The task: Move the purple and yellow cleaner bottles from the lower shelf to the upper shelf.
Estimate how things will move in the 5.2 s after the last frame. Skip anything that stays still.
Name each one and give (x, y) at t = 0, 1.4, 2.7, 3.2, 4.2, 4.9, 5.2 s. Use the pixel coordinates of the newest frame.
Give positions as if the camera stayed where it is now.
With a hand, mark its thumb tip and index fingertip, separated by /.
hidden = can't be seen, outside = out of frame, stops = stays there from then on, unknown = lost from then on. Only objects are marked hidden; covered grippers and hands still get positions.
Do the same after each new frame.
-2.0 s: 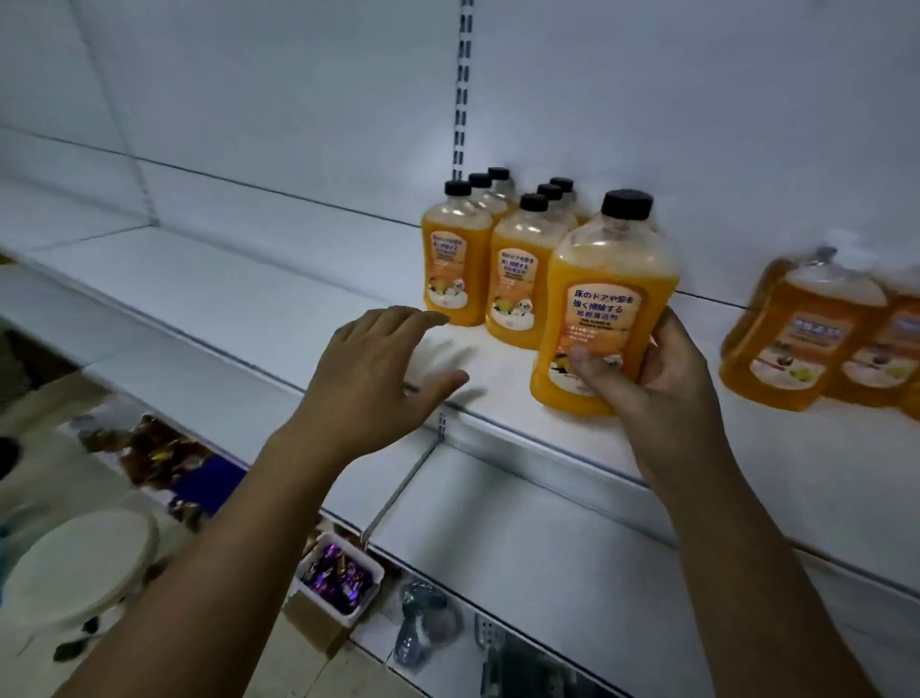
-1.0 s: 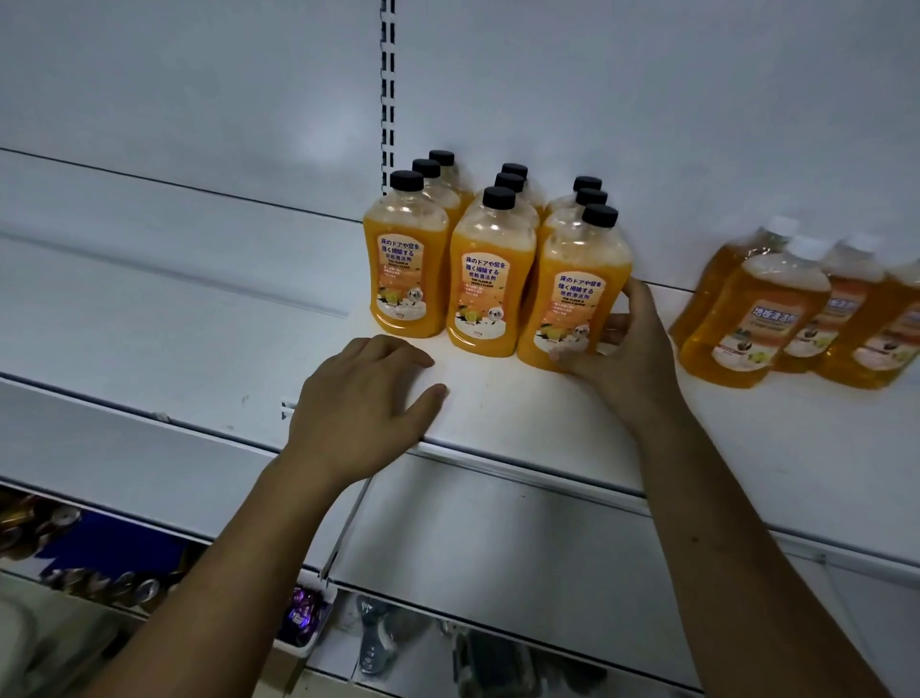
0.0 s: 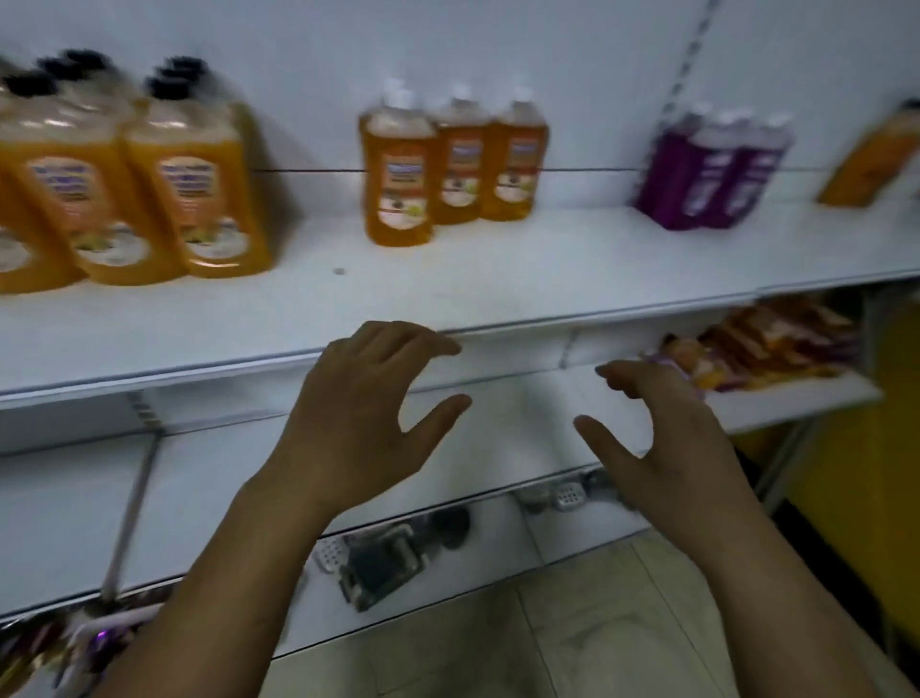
purple cleaner bottle with white cap: hidden (704, 368) (712, 405) (774, 394) outside (879, 166) (837, 168)
yellow cleaner bottle with black cap: hidden (743, 349) (734, 382) (793, 371) outside outside (901, 186)
left hand: (464, 395)/(451, 353) (708, 404)/(676, 393) (724, 429)/(695, 418) (802, 395)/(749, 404) outside/(888, 286) (900, 154)/(877, 124) (865, 159)/(820, 134)
right hand: (580, 422)/(596, 370) (764, 379)/(769, 374) (755, 403)/(734, 394) (807, 409)/(788, 374) outside outside outside/(908, 183)

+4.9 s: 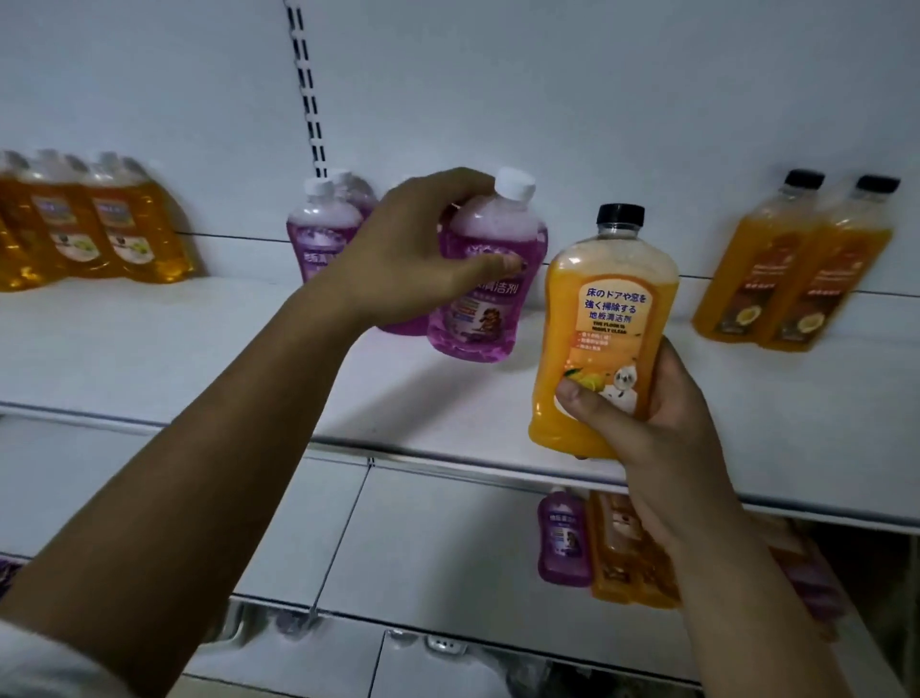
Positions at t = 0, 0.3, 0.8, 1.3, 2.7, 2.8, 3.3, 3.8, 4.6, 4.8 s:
yellow cleaner bottle with black cap: (604, 338) (610, 309) (601, 313) (599, 315) outside outside outside outside outside outside
left hand: (510, 253)/(497, 202) (520, 257)/(499, 213) (494, 259)/(464, 216) (491, 261)/(464, 180) outside outside outside outside outside outside
right hand: (570, 390)/(592, 335) (562, 346)/(601, 308) (554, 357)/(595, 314) (550, 358)/(593, 315) outside outside outside outside outside outside

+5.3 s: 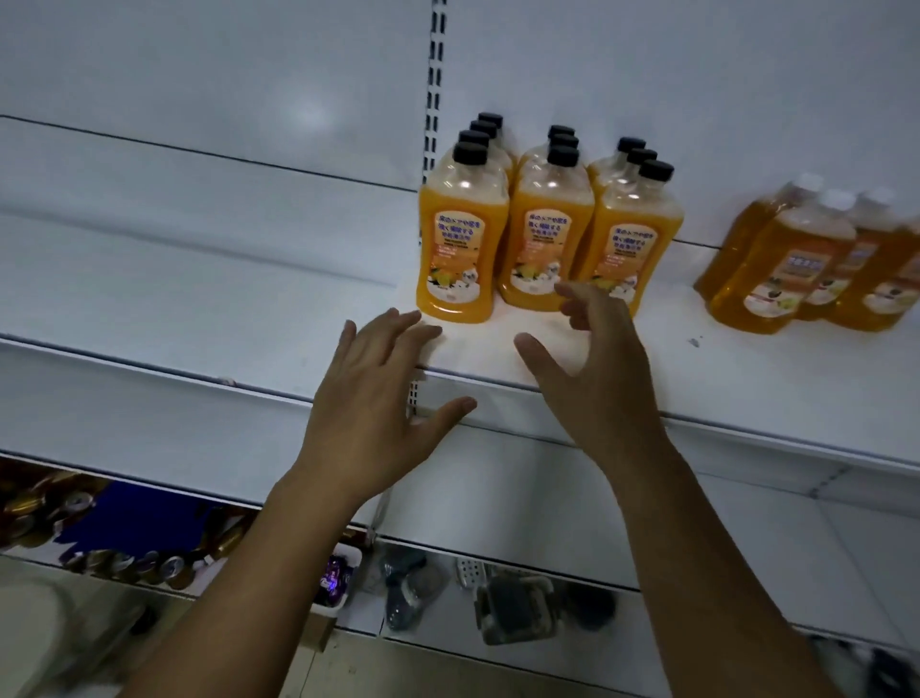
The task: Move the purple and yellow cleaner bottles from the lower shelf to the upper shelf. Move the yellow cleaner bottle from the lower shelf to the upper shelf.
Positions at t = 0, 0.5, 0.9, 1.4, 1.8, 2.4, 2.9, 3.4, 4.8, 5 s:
left hand: (472, 399)/(436, 333) (838, 573)/(791, 482) outside outside outside outside outside outside outside outside
right hand: (517, 336)/(555, 287) outside outside outside outside outside outside outside outside outside

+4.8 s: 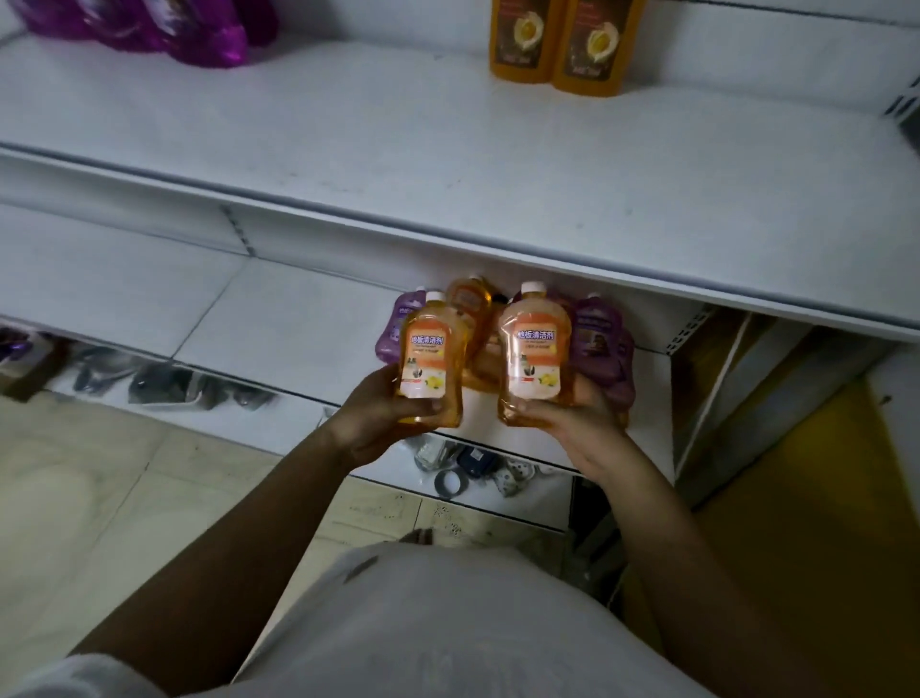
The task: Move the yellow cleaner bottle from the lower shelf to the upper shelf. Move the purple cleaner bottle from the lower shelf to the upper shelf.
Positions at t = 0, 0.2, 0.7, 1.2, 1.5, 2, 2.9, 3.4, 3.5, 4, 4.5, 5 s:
yellow cleaner bottle with white cap: (431, 361) (361, 387) outside outside outside outside outside outside outside outside outside outside
yellow cleaner bottle with white cap: (535, 355) (471, 363) (136, 339) outside outside outside outside outside outside outside outside outside
left hand: (442, 408)/(436, 374) (386, 446)/(368, 395) outside outside outside outside outside outside outside outside outside outside
right hand: (514, 410)/(523, 373) (452, 427)/(461, 382) (106, 428)/(121, 358) outside outside outside outside outside outside outside outside outside

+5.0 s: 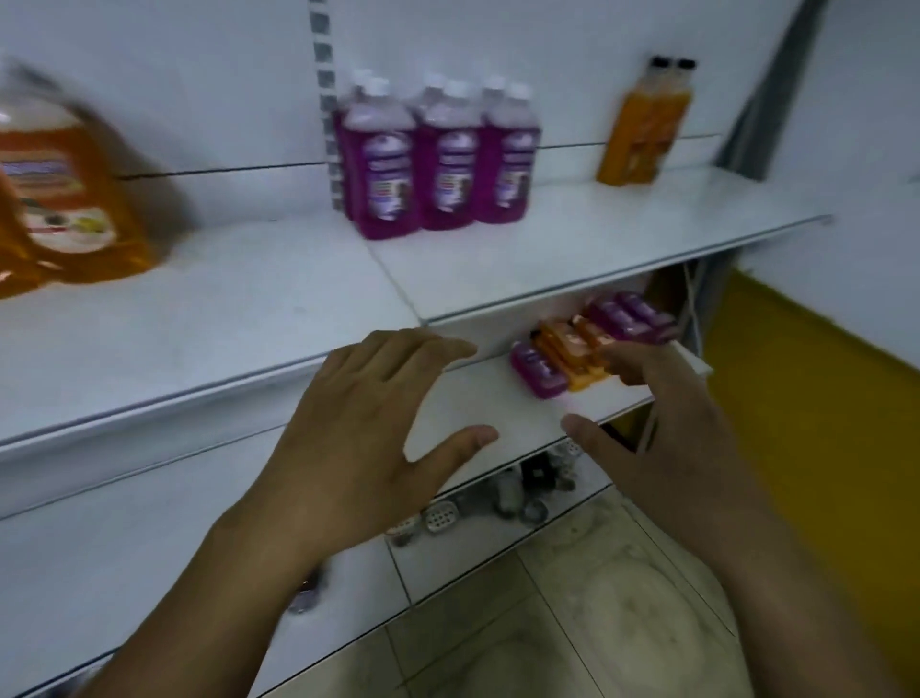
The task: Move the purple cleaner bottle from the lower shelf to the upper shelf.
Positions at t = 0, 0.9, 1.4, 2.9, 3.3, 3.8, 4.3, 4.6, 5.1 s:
purple cleaner bottle with white cap: (618, 321) (618, 321) (618, 321) (648, 366) (694, 377) (569, 231) (407, 176) (407, 179) (399, 180)
purple cleaner bottle with white cap: (647, 314) (647, 314) (647, 314) (693, 327) (721, 319) (683, 166) (476, 159) (470, 177) (469, 175)
left hand: (487, 424)/(469, 353) (689, 384)/(667, 363) (654, 345)/(637, 339) (693, 373)/(646, 371) (743, 368)/(669, 375) (610, 252)/(543, 199) (442, 205)/(379, 137) (436, 209)/(377, 145) (425, 215)/(365, 147)
right hand: (569, 421)/(596, 351) (753, 365)/(756, 344) (700, 335)/(706, 329) (723, 348)/(698, 333) (754, 331)/(717, 312) (705, 203)/(681, 171) (483, 190)/(487, 153) (470, 207)/(479, 170) (468, 209)/(481, 171)

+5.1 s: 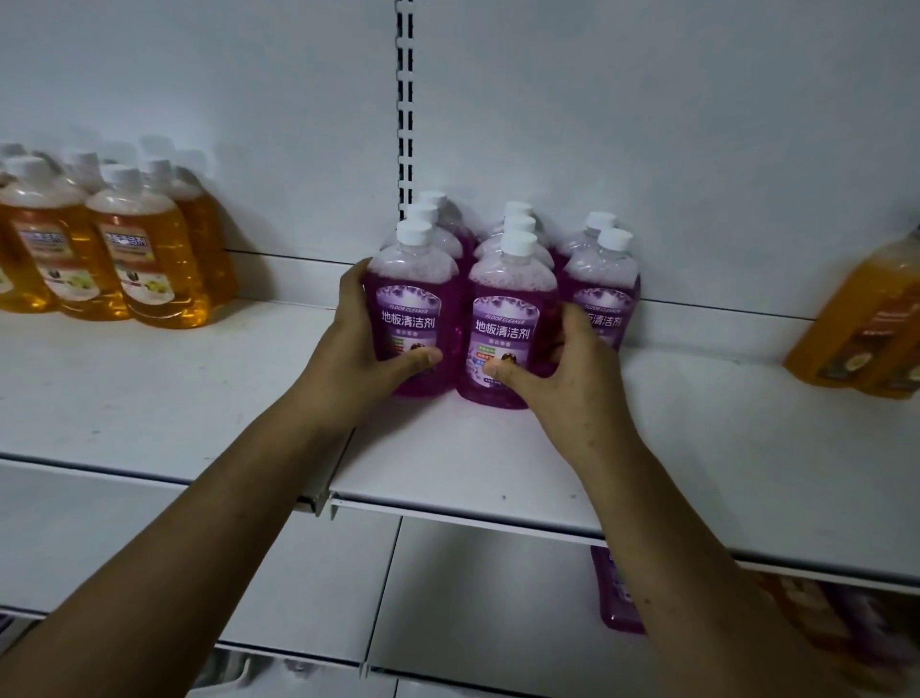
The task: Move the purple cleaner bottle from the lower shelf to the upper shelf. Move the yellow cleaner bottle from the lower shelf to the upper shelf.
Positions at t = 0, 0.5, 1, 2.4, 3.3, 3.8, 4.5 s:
yellow cleaner bottle with white cap: (699, 564) (699, 564) (699, 564) (711, 598) outside outside outside
yellow cleaner bottle with white cap: (748, 588) (748, 588) (748, 588) (765, 623) outside (176, 646) outside
left hand: (431, 354)/(387, 268) (497, 388)/(428, 271) outside/(867, 595) (719, 617)/(678, 591) outside outside outside
right hand: (486, 363)/(530, 321) (619, 397)/(648, 334) outside (792, 646)/(776, 649) outside outside/(135, 670) outside

